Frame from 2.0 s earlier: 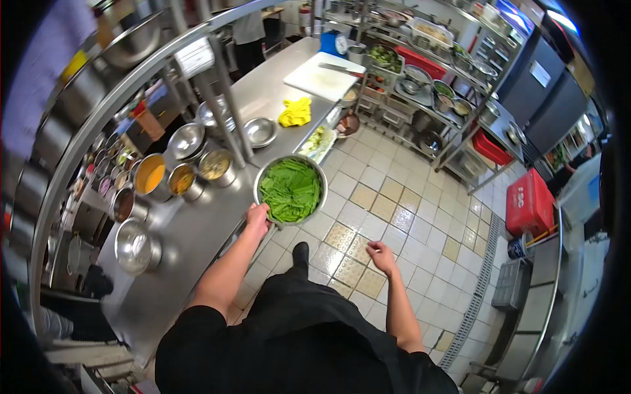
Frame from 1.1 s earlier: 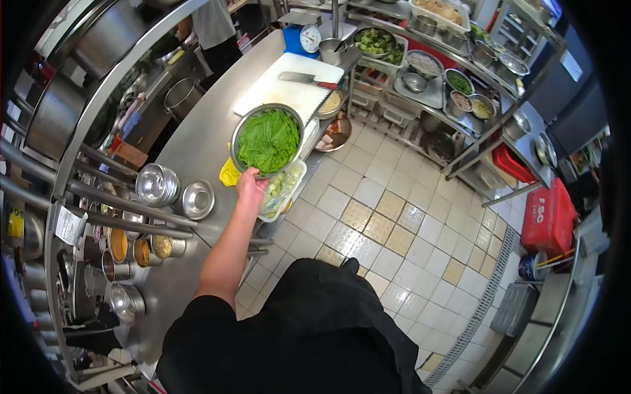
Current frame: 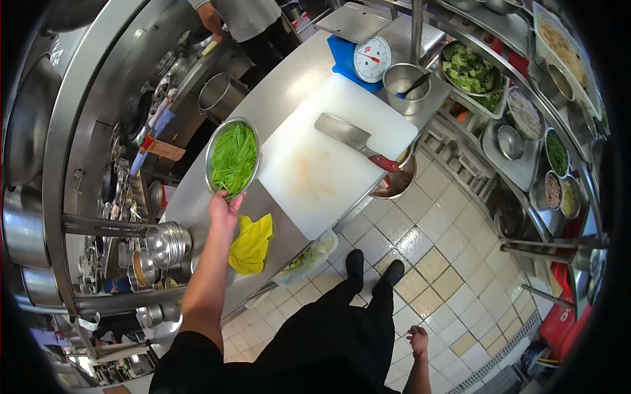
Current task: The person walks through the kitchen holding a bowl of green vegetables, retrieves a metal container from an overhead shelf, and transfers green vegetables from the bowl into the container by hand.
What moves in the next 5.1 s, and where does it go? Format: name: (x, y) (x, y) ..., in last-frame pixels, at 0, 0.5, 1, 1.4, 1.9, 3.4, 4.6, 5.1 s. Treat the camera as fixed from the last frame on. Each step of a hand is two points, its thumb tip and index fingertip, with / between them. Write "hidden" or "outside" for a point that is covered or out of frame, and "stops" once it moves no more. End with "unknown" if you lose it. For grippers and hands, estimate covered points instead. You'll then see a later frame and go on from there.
steel colander of green vegetables: (233, 158) (227, 140) (240, 124) stops
left hand: (225, 190)/(231, 185) (224, 168)/(228, 164) (237, 148)/(238, 145) (240, 147)/(238, 147) (234, 148)/(239, 148) (278, 282)/(276, 279) (286, 360)/(289, 362) (277, 330)/(279, 329)
right hand: (414, 328)/(411, 327) (415, 333)/(413, 333) (422, 330)/(420, 330) (413, 344)/(412, 343) (424, 336)/(424, 335) (460, 244)/(456, 243) (369, 286)/(369, 280) (362, 290)/(369, 285)

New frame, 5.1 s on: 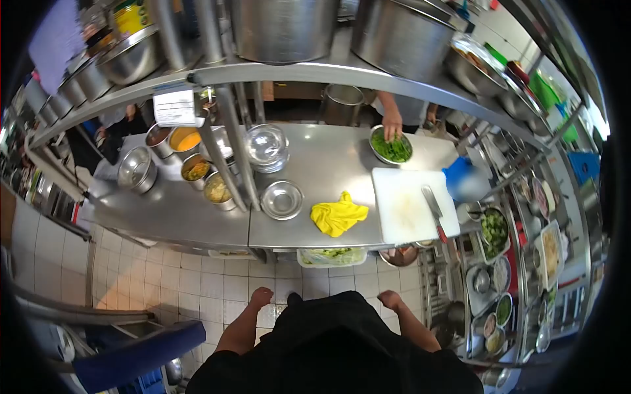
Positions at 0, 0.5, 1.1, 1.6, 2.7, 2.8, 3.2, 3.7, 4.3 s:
steel colander of green vegetables: (390, 146) (390, 146) (390, 146) (390, 146) (395, 139) (395, 146) (311, 251) (178, 255) (140, 214)
left hand: (272, 293)/(270, 294) (266, 297)/(265, 295) (289, 295)/(287, 295) (290, 303)/(287, 304) (295, 374)/(298, 375) (290, 376)/(292, 376) (229, 337)/(233, 336) (165, 269)/(166, 265) (143, 229)/(144, 227)
right hand: (378, 298)/(380, 299) (387, 328)/(392, 331) (392, 298)/(391, 298) (406, 260)/(404, 263) (407, 157)/(403, 155) (411, 164)/(407, 161) (349, 248)/(346, 247) (206, 244)/(203, 242) (188, 114)/(191, 115)

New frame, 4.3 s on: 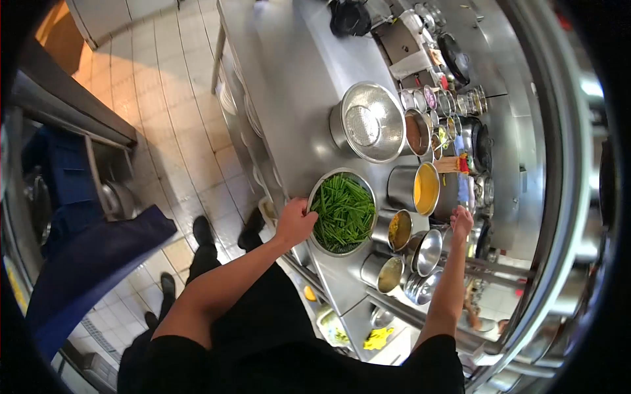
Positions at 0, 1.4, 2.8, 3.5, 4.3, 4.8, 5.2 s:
steel colander of green vegetables: (341, 212) (346, 203) (367, 346) stops
small cylindrical steel container: hidden (471, 162) (399, 339) stops
left hand: (312, 214)/(312, 209) (313, 212)/(316, 209) (352, 348)/(355, 345) (358, 342)/(361, 340) stops
right hand: (459, 205)/(457, 207) (472, 176)/(472, 174) (395, 345)/(391, 344) (370, 347)/(380, 338) (368, 352)/(378, 343) (379, 356)/(386, 352) (383, 359)/(391, 357)

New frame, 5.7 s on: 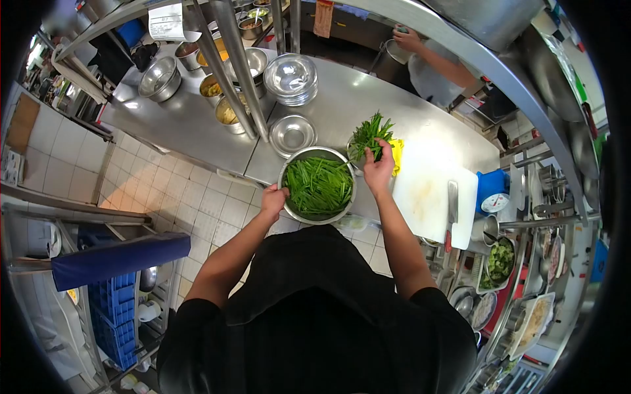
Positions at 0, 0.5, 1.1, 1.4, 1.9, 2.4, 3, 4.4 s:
steel colander of green vegetables: (317, 185) (317, 185) (316, 185) (316, 185) (316, 183) (318, 183) (317, 184) (243, 202)
small cylindrical steel container: (363, 153) (363, 153) (363, 153) (363, 153) (363, 153) (363, 153) (363, 153) (342, 170)
handful of cut green vegetables: (372, 136) (362, 150) (362, 153) (368, 153) (368, 153) (368, 153) hidden hidden
handful of cut green vegetables: hidden hidden hidden hidden (327, 173) (331, 178) (365, 150) hidden
left hand: (287, 192)/(289, 190) (288, 192)/(290, 188) (286, 193)/(288, 189) (287, 192)/(289, 192) (288, 192)/(289, 190) (289, 191)/(289, 190) (288, 191)/(287, 189) (224, 227)/(224, 225)
right hand: (368, 151)/(375, 142) (362, 159)/(361, 147) (370, 150)/(367, 150) (336, 173)/(340, 162) (326, 186)/(324, 182) (334, 193)/(327, 179) (374, 155)/(370, 140) (366, 164)/(365, 167)

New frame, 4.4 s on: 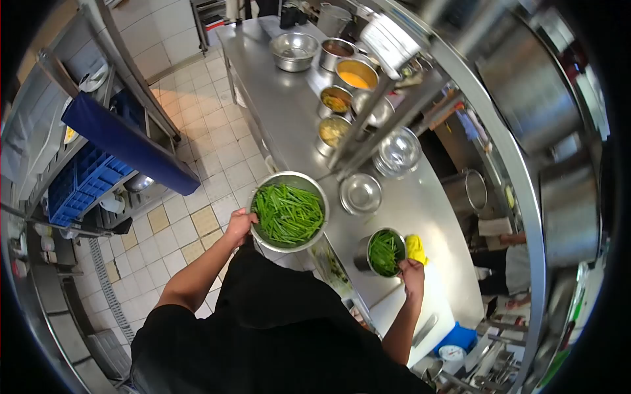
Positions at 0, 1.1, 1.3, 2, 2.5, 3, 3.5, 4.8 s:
steel colander of green vegetables: (289, 212) (259, 82) (273, 78) (278, 78) (282, 80) (280, 78) (243, 74) (170, 25)
small cylindrical steel container: (381, 252) (343, 50) (376, 49) (389, 74) hidden hidden hidden hidden
left hand: (257, 217)/(258, 216) (240, 90)/(240, 95) (256, 86)/(255, 91) (258, 82)/(261, 83) (261, 84)/(261, 85) (260, 84)/(262, 86) (222, 82)/(225, 83) (160, 33)/(160, 33)
right hand: (400, 262)/(398, 264) (356, 57)/(352, 59) (387, 54)/(385, 55) (397, 80)/(395, 81) (380, 79)/(379, 86) (390, 68)/(390, 77) (328, 13)/(329, 13) (194, 2)/(195, 3)

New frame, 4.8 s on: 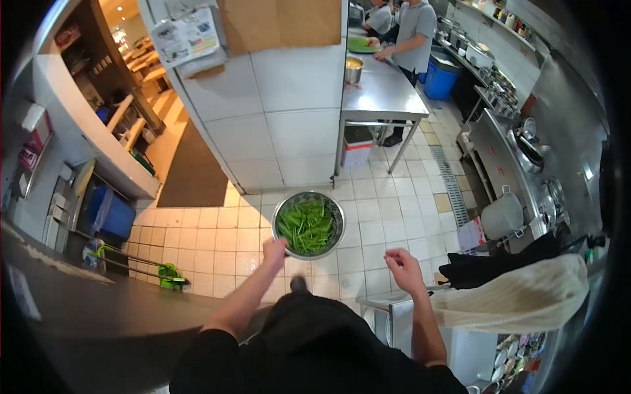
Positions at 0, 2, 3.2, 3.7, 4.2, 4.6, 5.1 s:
steel colander of green vegetables: (309, 225) (458, 92) (463, 59) (467, 59) (470, 62) stops
left hand: (285, 242)/(284, 238) (449, 90)/(448, 90) (457, 57)/(457, 57) (462, 56)/(462, 56) (464, 57)/(465, 58) stops
right hand: (389, 260)/(389, 256) (464, 188)/(463, 187) (483, 80)/(483, 82) (491, 66)/(491, 68) (490, 71)/(491, 73) (493, 62)/(494, 63) (489, 69)/(490, 71)

